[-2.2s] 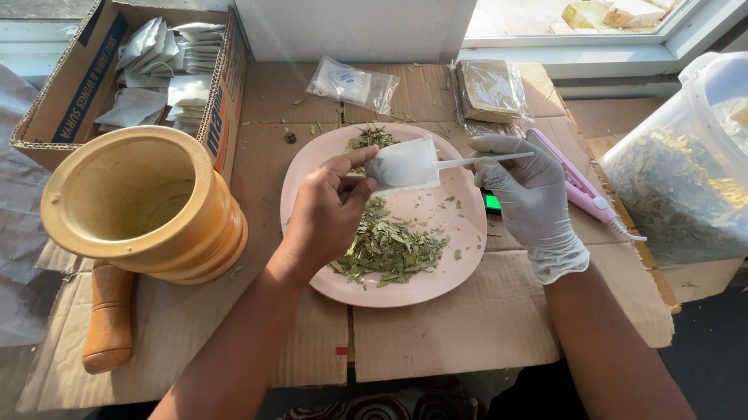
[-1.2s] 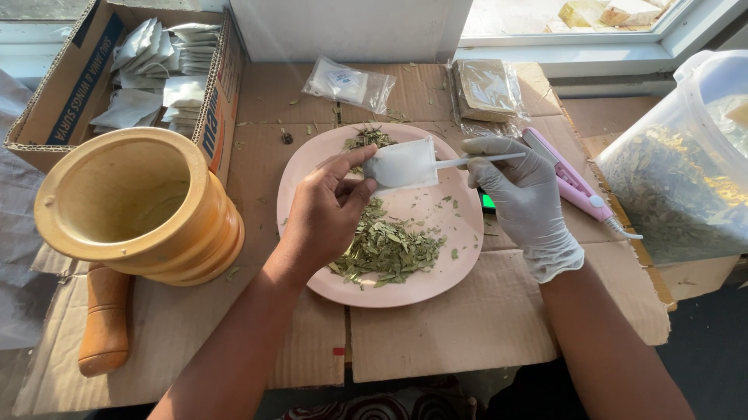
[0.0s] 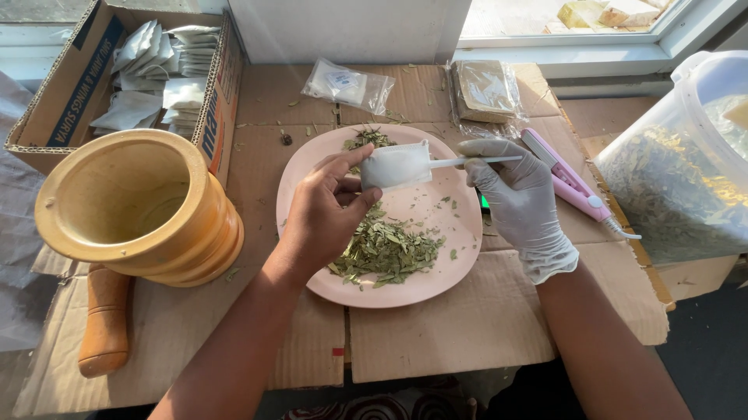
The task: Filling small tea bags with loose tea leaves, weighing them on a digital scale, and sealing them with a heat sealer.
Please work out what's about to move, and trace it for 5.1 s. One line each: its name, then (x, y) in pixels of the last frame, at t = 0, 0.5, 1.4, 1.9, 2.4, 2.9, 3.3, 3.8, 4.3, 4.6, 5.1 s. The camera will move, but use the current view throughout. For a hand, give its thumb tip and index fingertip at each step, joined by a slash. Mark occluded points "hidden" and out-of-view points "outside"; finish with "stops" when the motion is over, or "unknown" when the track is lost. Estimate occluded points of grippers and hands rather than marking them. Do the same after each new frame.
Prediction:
white tea bag: (396, 166) (386, 180) (343, 153) (369, 162) (440, 146) (497, 153) (494, 165) stops
white plastic spoon: (446, 162) (445, 167) (400, 193) (412, 206) stops
left hand: (375, 193)/(370, 147) (383, 210)/(375, 147) (359, 178)/(328, 130) (389, 191)/(341, 115) (454, 175)/(433, 123) (485, 157)/(485, 149) (480, 170)/(479, 166) (483, 171)/(482, 161) (478, 162)/(486, 153) (472, 164)/(480, 148) (474, 168)/(479, 145)
right hand: (462, 162)/(465, 147) (463, 165)/(463, 147) (416, 202)/(408, 186) (414, 213)/(410, 183) (456, 172)/(454, 147) (505, 150)/(514, 138) (502, 172)/(503, 161) (501, 168)/(501, 157) (523, 147)/(516, 133) (519, 147)/(514, 138) (509, 152)/(507, 142)

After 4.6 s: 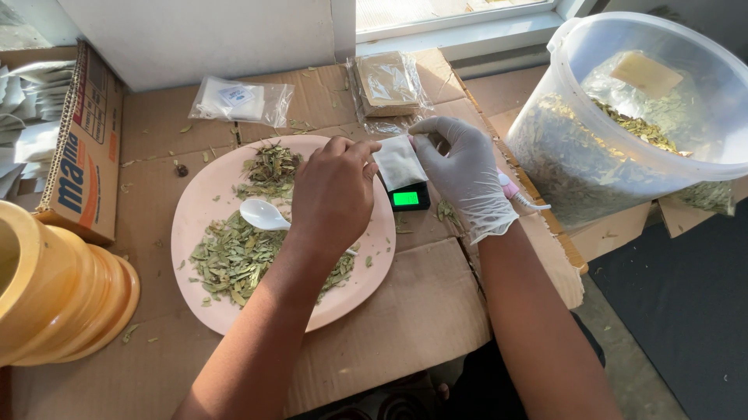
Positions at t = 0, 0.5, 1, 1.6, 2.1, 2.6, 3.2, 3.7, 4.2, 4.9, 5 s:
white tea bag: (400, 162) (396, 163) (395, 163) (395, 161) (394, 160) (394, 160) (392, 140) (371, 142) (312, 188) (262, 195) (255, 195)
white plastic spoon: (290, 225) (290, 225) (290, 225) (290, 225) (290, 225) (290, 225) (290, 225) (290, 225) (290, 225) (290, 225) (269, 236)
left hand: (370, 165)/(378, 147) (373, 169)/(376, 144) (376, 171)/(375, 143) (378, 172)/(374, 143) (376, 173)/(373, 144) (376, 173)/(372, 144) (390, 169)/(375, 141) (372, 155)/(369, 133) (331, 214)/(305, 153) (273, 218)/(258, 167) (266, 215)/(253, 167)
right hand: (415, 140)/(409, 132) (408, 146)/(405, 136) (403, 152)/(402, 139) (403, 165)/(402, 154) (403, 158)/(404, 148) (404, 163)/(403, 150) (399, 152)/(399, 147) (388, 127)/(409, 94) (319, 202)/(329, 144) (336, 240)/(332, 227) (328, 254)/(328, 233)

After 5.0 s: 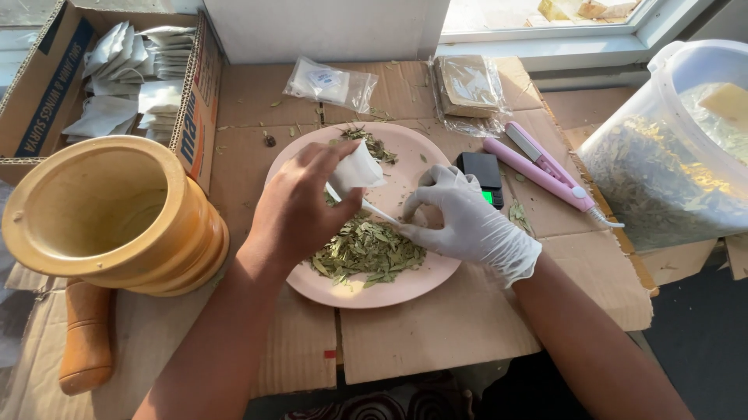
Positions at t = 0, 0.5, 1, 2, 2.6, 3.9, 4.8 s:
white tea bag: (356, 170) (348, 168) (340, 164) (357, 175) (368, 180) (362, 179) (334, 171)
white plastic spoon: (374, 209) (396, 213) (411, 193) (456, 149) (436, 162) (433, 167) (457, 186)
left hand: (358, 192)/(355, 145) (349, 190)/(348, 138) (348, 185)/(340, 134) (352, 197)/(353, 149) (372, 207)/(367, 143) (369, 200)/(361, 148) (358, 186)/(333, 145)
right hand: (404, 239)/(405, 219) (425, 200)/(423, 178) (430, 197)/(434, 177) (490, 144)/(493, 139) (469, 154)/(471, 148) (450, 160)/(456, 145) (471, 155)/(470, 139)

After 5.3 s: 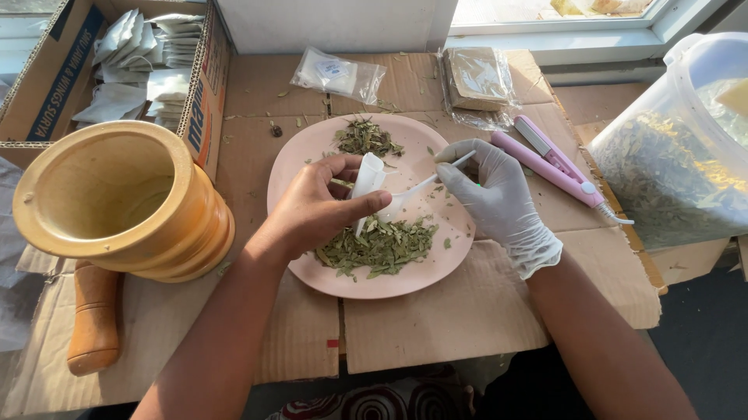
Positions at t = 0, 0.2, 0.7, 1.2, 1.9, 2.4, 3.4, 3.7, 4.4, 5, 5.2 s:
white tea bag: (368, 187) (363, 180) (363, 181) (348, 166) (345, 164) (363, 184) (348, 168) (357, 172) (373, 161) (371, 157) (370, 153)
white plastic spoon: (425, 182) (427, 178) (431, 175) (425, 176) (433, 170) (429, 179) (462, 149) (450, 152) (441, 150) (463, 138) (475, 131)
left hand: (390, 203)/(371, 174) (389, 191)/(371, 166) (391, 188)/(375, 164) (374, 173)/(362, 152) (373, 175)/(355, 145) (385, 200)/(371, 172) (359, 189)/(349, 136) (366, 195)/(358, 143) (354, 173)/(366, 131) (341, 162)/(359, 140) (334, 160)/(353, 140)
right hand: (437, 171)/(439, 159) (444, 161)/(445, 152) (441, 163)/(444, 146) (447, 157)/(448, 148) (460, 150)/(459, 142) (438, 164)/(441, 150) (497, 131)/(496, 121) (476, 141)/(477, 128) (459, 151)/(466, 132) (495, 134)/(498, 121) (512, 128)/(516, 115)

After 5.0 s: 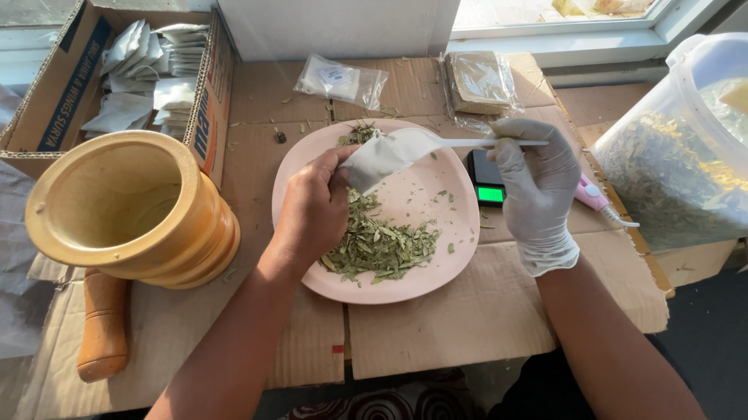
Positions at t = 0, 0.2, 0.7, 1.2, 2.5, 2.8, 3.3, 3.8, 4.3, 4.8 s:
white tea bag: (374, 162) (373, 158) (356, 139) (399, 156) (395, 152) (429, 141) (498, 135) (503, 154) stops
white plastic spoon: (465, 142) (476, 136) (475, 134) (402, 217) stops
left hand: (344, 168)/(362, 145) (338, 166)/(356, 146) (336, 161)/(338, 136) (370, 176)/(375, 147) (372, 166)/(382, 158) (409, 170)/(416, 151) (481, 147)/(488, 139) (491, 162)/(490, 154) (477, 166)/(500, 145) (468, 148)/(489, 116)
right hand: (497, 138)/(499, 125) (514, 133)/(517, 119) (510, 127)/(508, 120) (426, 159)/(440, 111) (428, 172)/(438, 143) (448, 155)/(443, 139) (516, 136)/(511, 130) (515, 146)/(518, 139) (539, 124)/(541, 121) (541, 120)/(541, 120)

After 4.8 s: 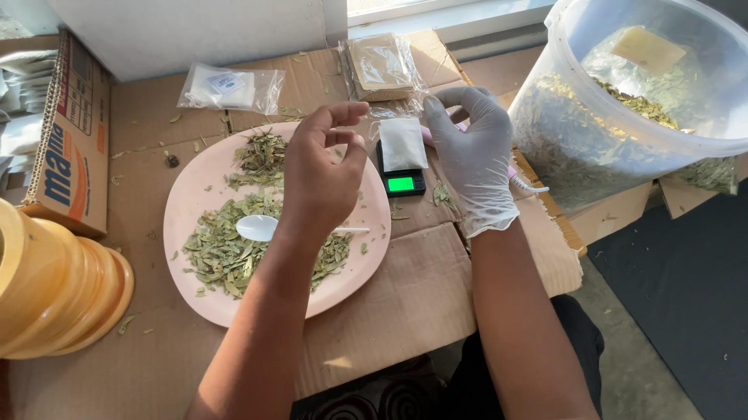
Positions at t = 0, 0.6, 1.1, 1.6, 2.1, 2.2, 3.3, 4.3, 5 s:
white tea bag: (403, 144) (403, 144) (403, 144) (397, 143) (398, 127) (389, 114) (236, 170) (256, 176) (271, 180)
white plastic spoon: (292, 229) (292, 229) (292, 229) (292, 229) (292, 229) (292, 229) (302, 194) (357, 126) (320, 155)
left hand: (353, 145)/(366, 108) (356, 142)/(362, 109) (356, 142)/(362, 109) (358, 142)/(363, 109) (359, 145)/(362, 112) (359, 142)/(350, 109) (242, 194)/(232, 146) (243, 185)/(237, 150) (247, 188)/(247, 162)
right hand: (423, 104)/(423, 104) (411, 126)/(412, 122) (411, 135)/(411, 129) (406, 139)/(409, 133) (404, 141)/(409, 142) (392, 132)/(396, 130) (330, 190)/(333, 147) (393, 115)/(408, 96) (349, 137)/(360, 122)

